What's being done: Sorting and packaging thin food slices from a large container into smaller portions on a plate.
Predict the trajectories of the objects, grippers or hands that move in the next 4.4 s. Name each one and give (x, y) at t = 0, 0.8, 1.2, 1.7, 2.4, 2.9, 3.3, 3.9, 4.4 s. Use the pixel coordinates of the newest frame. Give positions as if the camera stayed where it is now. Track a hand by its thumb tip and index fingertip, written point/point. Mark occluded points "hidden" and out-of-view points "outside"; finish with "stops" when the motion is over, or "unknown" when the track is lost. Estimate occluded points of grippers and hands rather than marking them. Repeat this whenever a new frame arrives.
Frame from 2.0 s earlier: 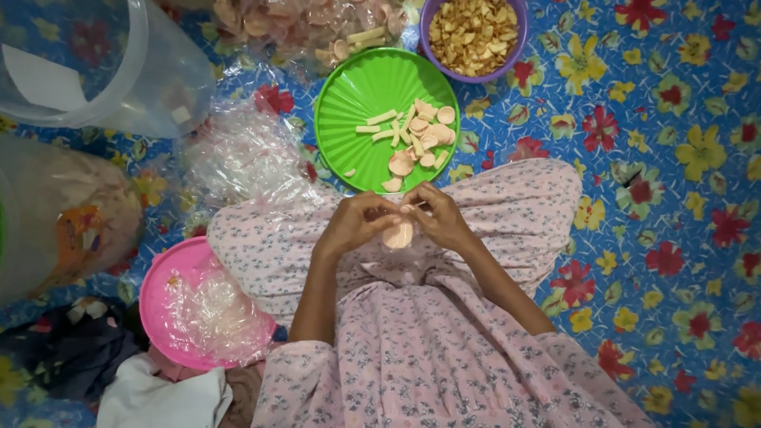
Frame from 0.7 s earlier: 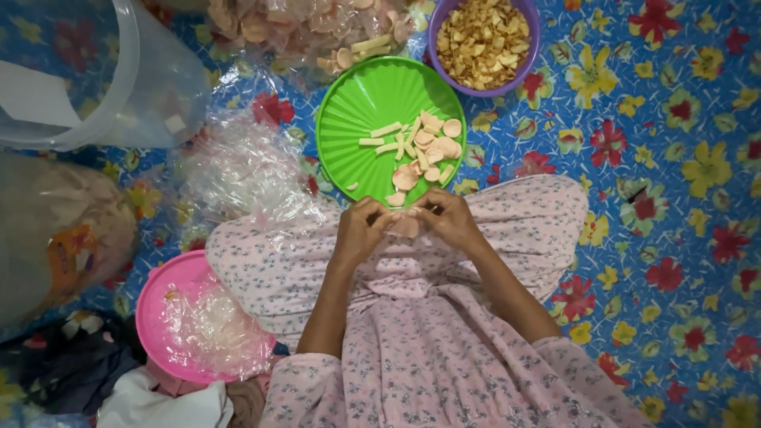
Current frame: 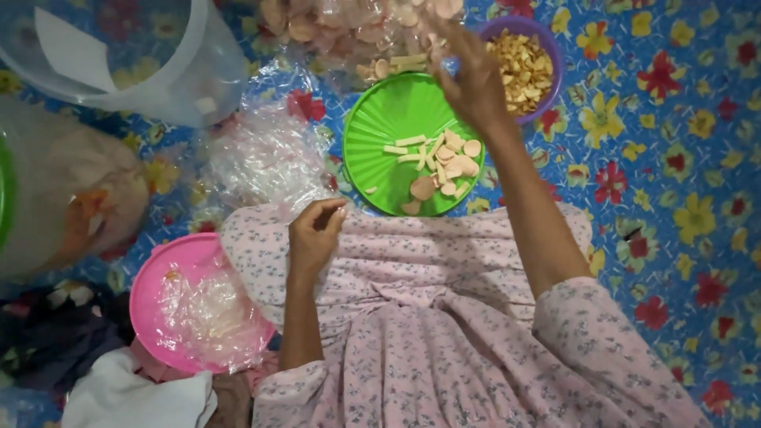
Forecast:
small clear plastic bag: hidden hidden (289, 217) (392, 227) (408, 205) (417, 217) (415, 224) (421, 223) (418, 231)
left hand: (342, 215)/(345, 203) (327, 235)/(318, 212) (294, 209)/(297, 208) (375, 219)/(377, 213) (376, 191)/(374, 178) (419, 218)/(416, 211) (410, 218)/(409, 216) (423, 232)/(415, 232) (401, 234)/(403, 224)
right hand: (436, 67)/(442, 26) (431, 215)/(428, 201) (421, 223)/(416, 211) (411, 220)/(402, 212) (434, 212)/(434, 207) (413, 221)/(415, 218) (415, 224)/(418, 221) (432, 229)/(422, 226) (435, 239)/(432, 237)

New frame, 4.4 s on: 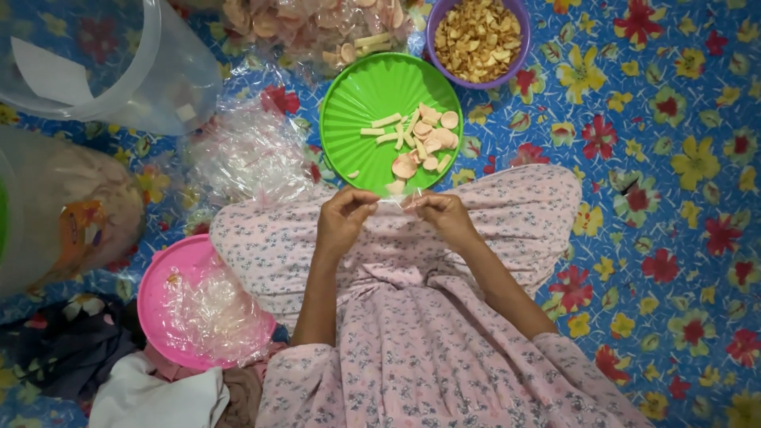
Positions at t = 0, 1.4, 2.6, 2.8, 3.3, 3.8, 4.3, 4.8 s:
small clear plastic bag: (394, 204) (374, 182) (387, 191) (390, 193) (393, 195) (390, 188) (392, 195) (396, 202)
round pink cracker slice: (404, 166) (398, 172) (402, 185) (403, 189) (397, 193) (394, 183) (393, 186) (395, 194)
left hand: (377, 209)/(377, 198) (373, 195)/(366, 178) (382, 205)/(376, 188) (384, 207)/(379, 189) (400, 211)/(388, 180) (395, 194)/(379, 166) (388, 181)/(387, 169) (384, 182)/(389, 179)
right hand: (413, 211)/(409, 209) (402, 170)/(408, 162) (411, 193)/(418, 186) (412, 196)/(418, 190) (409, 196)/(410, 189) (398, 197)/(400, 170) (407, 189)/(413, 160) (411, 187)/(418, 164)

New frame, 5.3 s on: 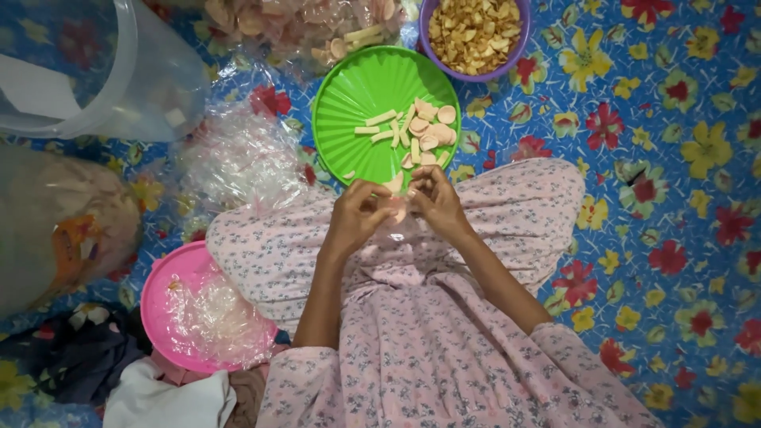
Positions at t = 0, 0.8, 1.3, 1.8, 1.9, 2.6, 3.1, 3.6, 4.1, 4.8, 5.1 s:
small clear plastic bag: (396, 219) (401, 226) (397, 221) (391, 208) (393, 181) hidden hidden hidden hidden hidden hidden
round pink cracker slice: (395, 210) (401, 227) (396, 225) (391, 210) (391, 185) hidden hidden hidden hidden hidden hidden
small clear plastic bag: hidden hidden hidden hidden hidden hidden hidden (257, 209) (355, 215) (383, 184) (380, 179)
left hand: (395, 214)/(392, 197) (388, 222)/(393, 210) (387, 213)/(389, 205) (380, 203)/(371, 193) (370, 199)/(360, 185) (250, 202)/(248, 194) (263, 205)/(242, 210) (253, 209)/(244, 196) (336, 228)/(328, 200) (366, 201)/(352, 179) (352, 184)/(345, 169)
right hand: (412, 191)/(415, 173) (413, 196)/(415, 180) (402, 207)/(400, 200) (403, 193)/(401, 187) (404, 168)/(401, 163) (384, 135)/(378, 118) (401, 182)/(395, 167) (403, 201)/(397, 188) (375, 206)/(371, 185) (407, 167)/(406, 163) (415, 168)/(416, 166)

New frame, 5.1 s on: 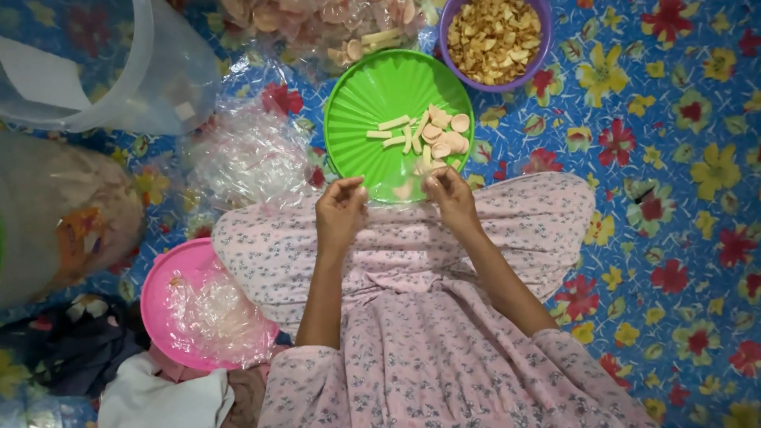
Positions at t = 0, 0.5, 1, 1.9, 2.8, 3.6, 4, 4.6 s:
small clear plastic bag: (395, 189) (396, 186) (398, 193) (401, 209) (407, 202) (397, 188) (400, 193) (399, 218)
left hand: (367, 193)/(361, 178) (382, 206)/(360, 173) (373, 202)/(362, 185) (365, 210)/(363, 205) (395, 206)/(391, 205) (381, 201)/(370, 168) (379, 210)/(370, 178) (403, 237)/(398, 211)
right hand: (430, 179)/(431, 177) (435, 173)/(433, 174) (438, 186)/(437, 184) (434, 210)/(430, 206) (417, 203)/(425, 201) (427, 197)/(422, 193) (425, 208)/(417, 207) (421, 225)/(413, 223)

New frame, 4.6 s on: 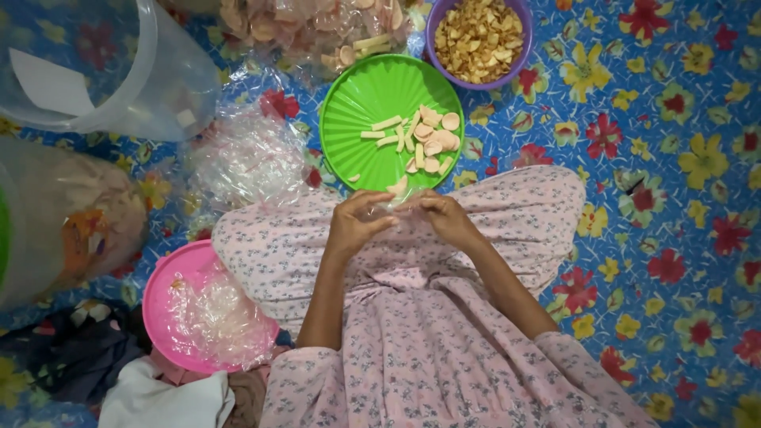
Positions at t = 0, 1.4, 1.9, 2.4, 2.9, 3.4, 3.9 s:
small clear plastic bag: (394, 206) (380, 177) (384, 177) (392, 186) (397, 195) (397, 194) (397, 188)
round pink cracker slice: hidden (440, 141) (435, 145) (413, 178) (402, 192) (397, 192) (398, 182)
left hand: (397, 224)/(392, 199) (366, 192)/(362, 185) (371, 193)/(366, 186) (383, 202)/(378, 193) (393, 210)/(385, 191) (389, 206)/(380, 186) (385, 195)/(378, 172)
right hand: (415, 213)/(407, 211) (441, 148)/(443, 130) (446, 151)/(445, 142) (428, 181)/(421, 172) (414, 194)/(414, 188) (410, 203)/(412, 184) (412, 188)/(417, 181)

